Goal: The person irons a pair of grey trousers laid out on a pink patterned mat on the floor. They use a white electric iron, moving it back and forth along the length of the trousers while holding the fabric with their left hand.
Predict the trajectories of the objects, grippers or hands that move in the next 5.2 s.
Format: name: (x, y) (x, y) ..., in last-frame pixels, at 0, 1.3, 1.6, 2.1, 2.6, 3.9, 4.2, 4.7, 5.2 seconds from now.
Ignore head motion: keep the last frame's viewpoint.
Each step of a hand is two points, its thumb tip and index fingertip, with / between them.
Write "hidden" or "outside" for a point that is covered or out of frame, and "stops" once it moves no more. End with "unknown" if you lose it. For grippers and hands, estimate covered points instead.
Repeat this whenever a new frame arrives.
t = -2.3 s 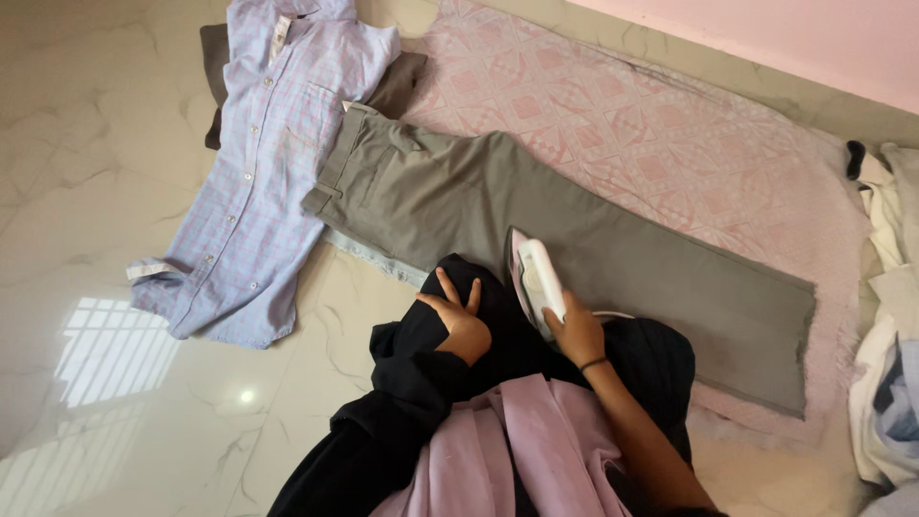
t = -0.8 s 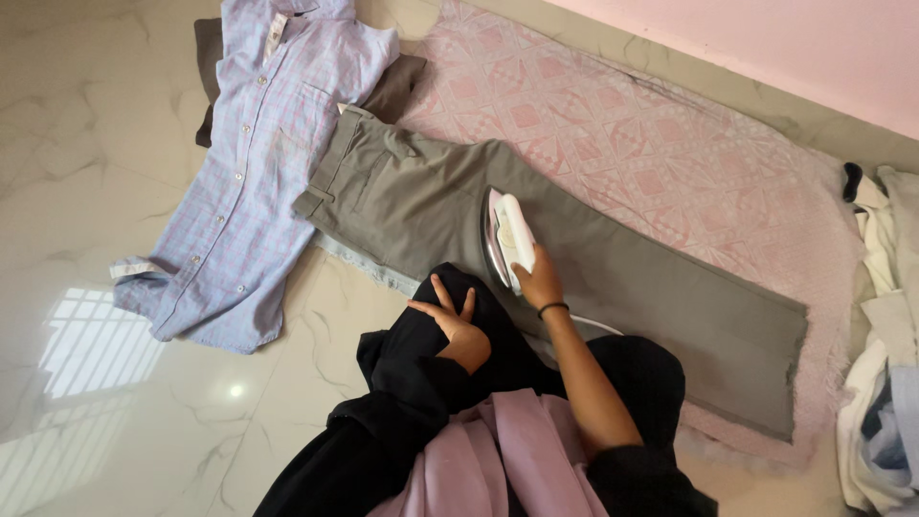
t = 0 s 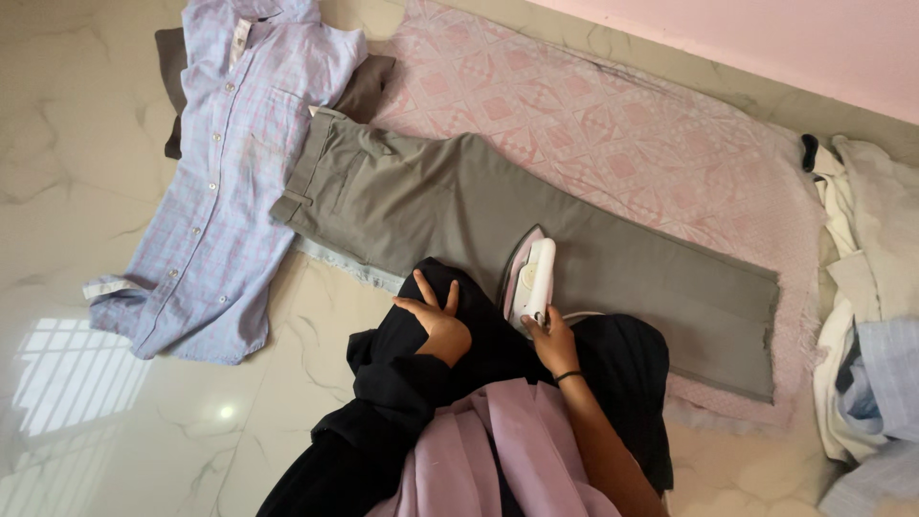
white electric iron: (530, 280) (572, 252) (567, 260) (554, 285) (664, 283) (542, 254) (529, 281) (538, 230) (511, 288)
left hand: (426, 358)/(444, 317) (435, 388)/(448, 298) (441, 387)/(454, 288) (446, 389)/(460, 288) (445, 389)/(458, 288) (440, 383)/(452, 281) stops
right hand: (524, 317)/(538, 307) (546, 264)/(587, 254) (530, 272)/(556, 257) (535, 268)/(544, 272) (684, 260)/(691, 269) (528, 257)/(533, 246) (532, 316)/(529, 289) (552, 249)/(566, 225) (529, 323)/(539, 291)

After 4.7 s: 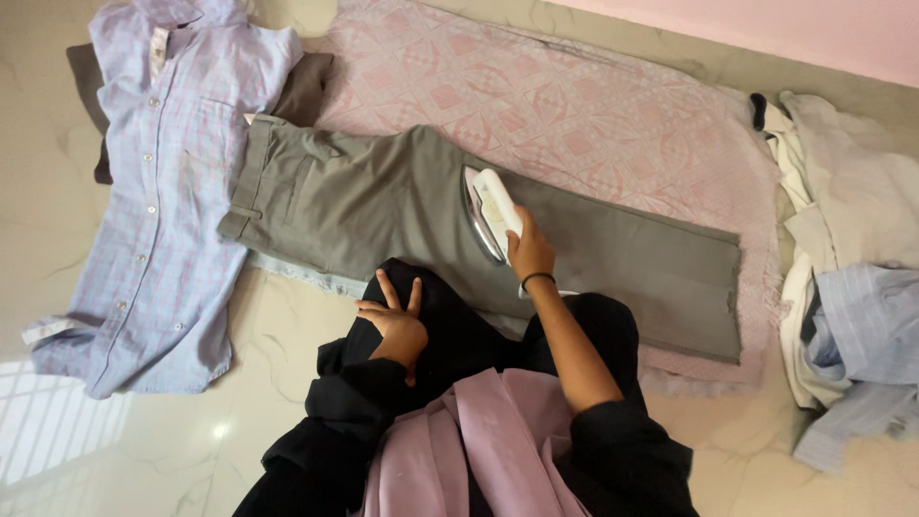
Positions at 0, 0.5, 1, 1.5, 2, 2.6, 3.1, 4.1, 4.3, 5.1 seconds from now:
white electric iron: (492, 214) (472, 277) (428, 188) (458, 264) (412, 217) (468, 256) (449, 177) (527, 214) (512, 265) (651, 241)
right hand: (509, 232)/(520, 206) (494, 310)/(500, 276) (444, 207)/(451, 168) (487, 279)/(480, 246) (434, 231)/(431, 200) (473, 302)/(494, 255) (453, 216)/(472, 175) (507, 241)/(526, 209) (487, 302)/(500, 272) (628, 238)/(651, 230)

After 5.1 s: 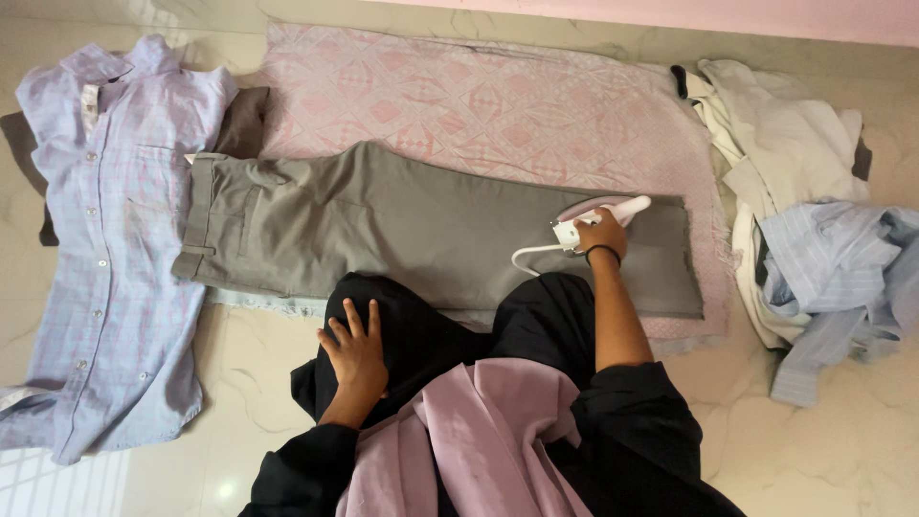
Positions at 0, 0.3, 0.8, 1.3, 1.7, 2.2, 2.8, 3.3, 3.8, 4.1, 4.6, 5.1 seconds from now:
white electric iron: (597, 221) (638, 238) (505, 245) (459, 258) (517, 234) (621, 254) (655, 257) (627, 275) (563, 257) (486, 241) (438, 274) (410, 230)
left hand: (380, 390)/(371, 301) (386, 384)/(373, 301) (387, 404)/(382, 303) (411, 383)/(371, 308) (411, 359)/(377, 318) (414, 356)/(381, 318) (414, 356)/(382, 319) (410, 355)/(378, 316) (399, 327)/(382, 295) (397, 328)/(379, 297) (394, 327)/(376, 301) (393, 329)/(375, 304)
right hand: (576, 222)/(596, 211) (607, 232)/(627, 225) (448, 267)/(486, 242) (479, 291)/(474, 278) (556, 254)/(552, 250) (628, 284)/(646, 280) (657, 281)/(681, 272) (634, 307)/(656, 285) (605, 273)/(599, 247) (515, 250)/(516, 223) (452, 315)/(465, 265) (433, 261)/(437, 215)

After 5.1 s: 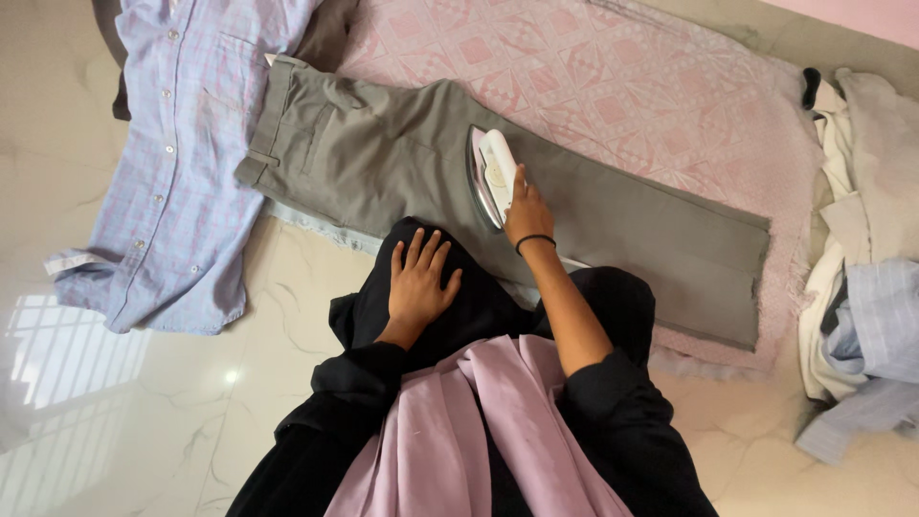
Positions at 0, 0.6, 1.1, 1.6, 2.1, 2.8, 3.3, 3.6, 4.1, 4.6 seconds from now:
white electric iron: (492, 175) (498, 223) (487, 180) (502, 239) (458, 181) (515, 182) (516, 228) (518, 223) (531, 195) (540, 202)
right hand: (507, 213)/(524, 166) (507, 263)/(528, 221) (506, 216)/(517, 170) (529, 264)/(538, 235) (476, 209)/(493, 183) (501, 211)/(526, 201) (500, 264)/(527, 256) (503, 259)/(529, 250) (514, 223)/(541, 218) (529, 231)/(558, 222)

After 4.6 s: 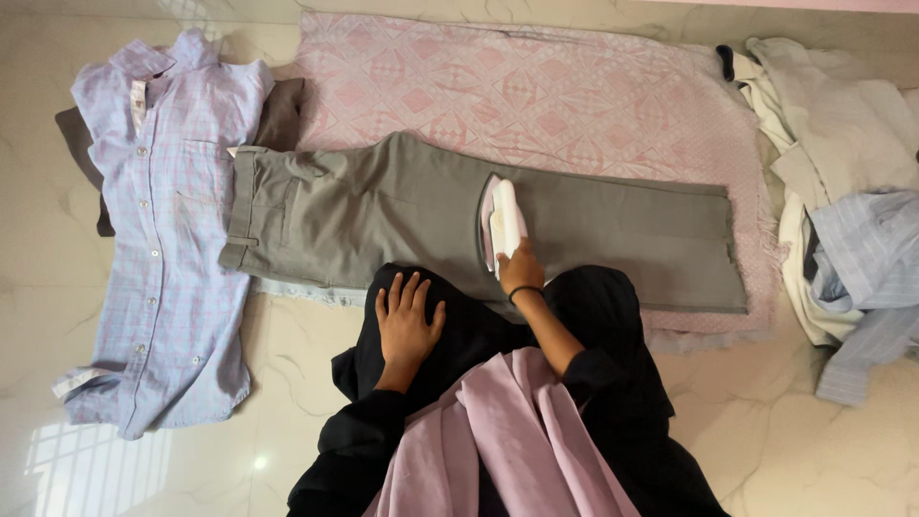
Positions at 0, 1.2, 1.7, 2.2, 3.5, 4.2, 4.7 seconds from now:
white electric iron: (501, 225) (496, 255) (496, 254) (523, 197) (581, 215) (548, 227) (505, 209)
left hand: (440, 304)/(425, 281) (440, 306)/(423, 283) (439, 310)/(423, 285) (440, 312)/(424, 286) (427, 353)/(415, 283) (421, 348)/(398, 328) (422, 346)/(395, 317)
right hand: (499, 254)/(523, 240) (480, 295)/(505, 286) (480, 291)/(504, 281) (506, 222)/(527, 220) (551, 229)/(593, 197) (536, 263)/(553, 219) (513, 240)/(527, 195)

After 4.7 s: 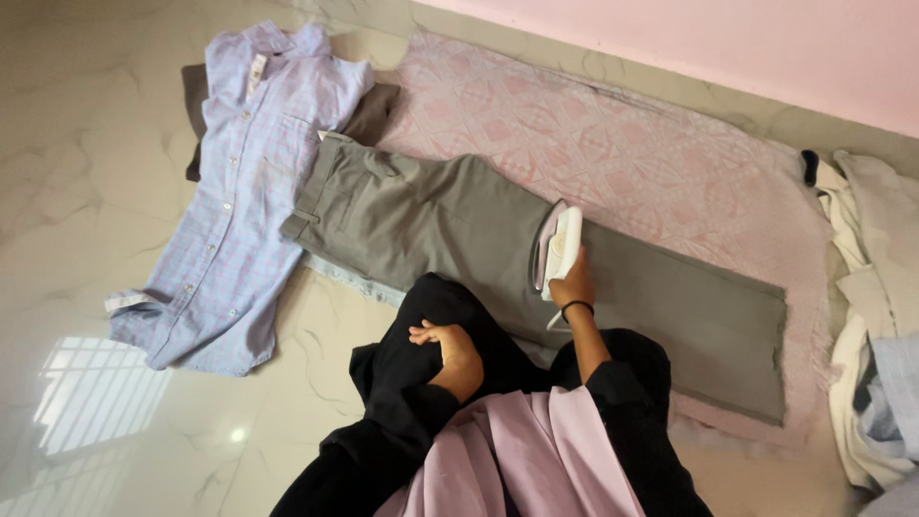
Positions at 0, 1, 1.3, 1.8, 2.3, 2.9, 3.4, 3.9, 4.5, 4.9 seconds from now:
white electric iron: (557, 248) (523, 259) (517, 267) (522, 286) (485, 228) (497, 297) (480, 243) (508, 256) (536, 262) (548, 260)
right hand: (556, 281)/(582, 242) (525, 261)/(544, 255) (522, 278)/(539, 258) (532, 333)/(551, 291) (500, 266)/(512, 224) (515, 347)/(524, 302) (496, 280)/(509, 241) (504, 295)/(533, 264) (533, 295)/(547, 288) (540, 294)/(563, 288)

